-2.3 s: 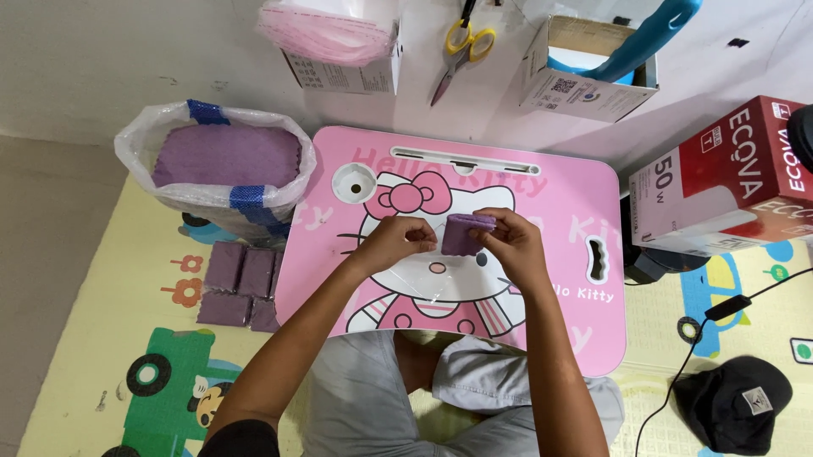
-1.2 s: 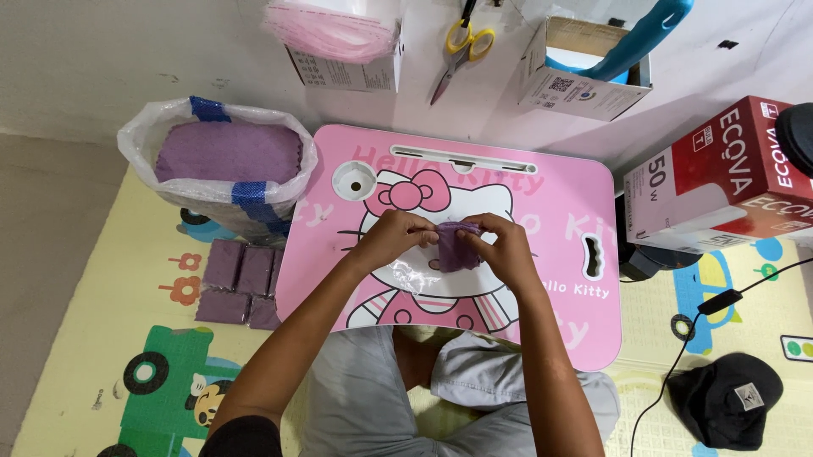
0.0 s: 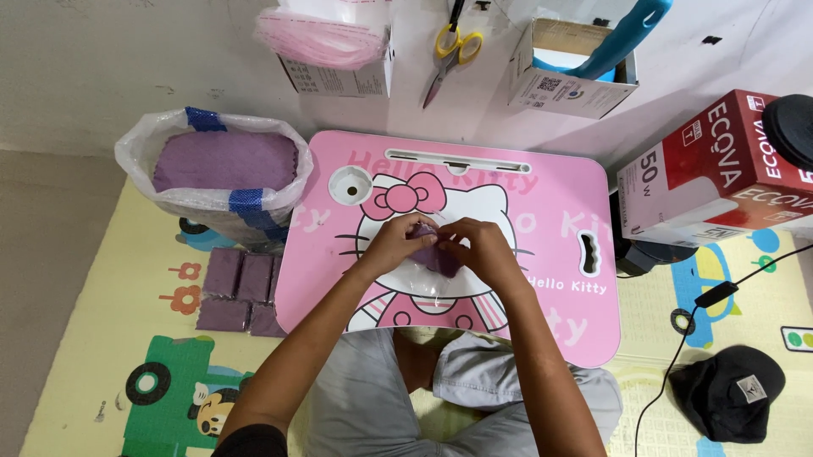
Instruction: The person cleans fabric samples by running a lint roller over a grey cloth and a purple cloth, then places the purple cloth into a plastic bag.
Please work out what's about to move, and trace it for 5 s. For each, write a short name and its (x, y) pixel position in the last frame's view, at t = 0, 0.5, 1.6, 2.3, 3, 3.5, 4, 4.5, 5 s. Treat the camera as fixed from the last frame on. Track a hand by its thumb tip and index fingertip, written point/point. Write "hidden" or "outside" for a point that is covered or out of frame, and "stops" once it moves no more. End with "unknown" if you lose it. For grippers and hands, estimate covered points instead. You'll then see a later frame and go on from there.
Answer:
folded purple cloth: (434, 253) (431, 257) (450, 217) stops
small clear plastic bag: (432, 269) (430, 261) (450, 207) stops
left hand: (435, 242)/(436, 228) (436, 236)/(438, 214) (438, 204)/(429, 181) (435, 209)/(426, 178) (428, 196)/(435, 191) (429, 194)/(437, 188) (425, 192)/(434, 187) (425, 193)/(432, 188) (424, 199)/(432, 194)
right hand: (446, 247)/(438, 231) (449, 251)/(438, 232) (464, 201)/(470, 181) (465, 200)/(466, 187) (474, 195)/(467, 187) (475, 193)/(468, 181) (474, 197)/(467, 184) stops

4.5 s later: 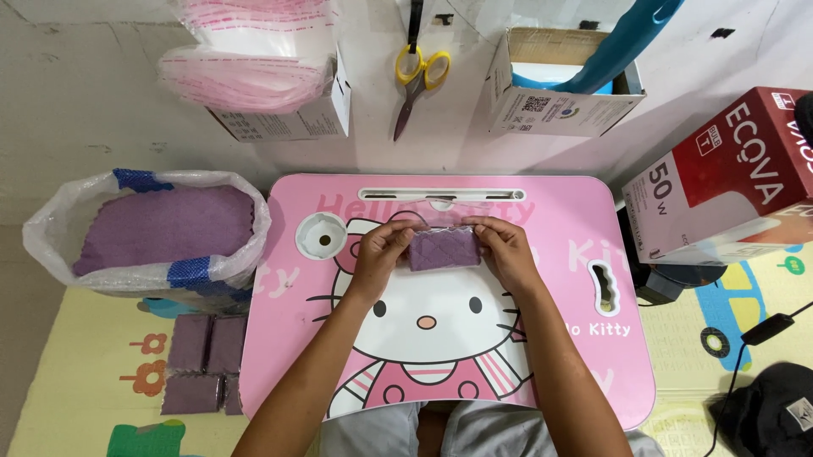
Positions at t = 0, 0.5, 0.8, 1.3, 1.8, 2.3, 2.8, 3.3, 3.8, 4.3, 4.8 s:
folded purple cloth: (443, 249) (449, 252) (448, 250) (447, 240) (440, 227) (442, 226) (446, 212) (448, 217) (441, 223) (440, 223) (434, 224)
small clear plastic bag: (443, 246) (449, 250) (448, 248) (447, 238) (440, 226) (442, 225) (446, 211) (448, 216) (441, 221) (440, 222) (434, 223)
left hand: (413, 230)/(421, 221) (413, 236)/(422, 228) (411, 236)/(421, 240) (422, 246)/(405, 205) (422, 245)/(397, 197) (419, 242)/(400, 199) (410, 235)/(383, 198) (439, 257)/(433, 230) (422, 237)/(427, 242) (423, 238)/(421, 227) (415, 235)/(410, 222)
right hand: (476, 230)/(466, 220) (475, 227)/(469, 218) (476, 233)/(474, 230) (494, 223)/(487, 196) (470, 231)/(472, 205) (468, 230)/(463, 216) (473, 229)/(472, 214) (440, 252)/(432, 238) (476, 223)/(497, 191) (477, 213)/(474, 208) (474, 214)/(475, 211)

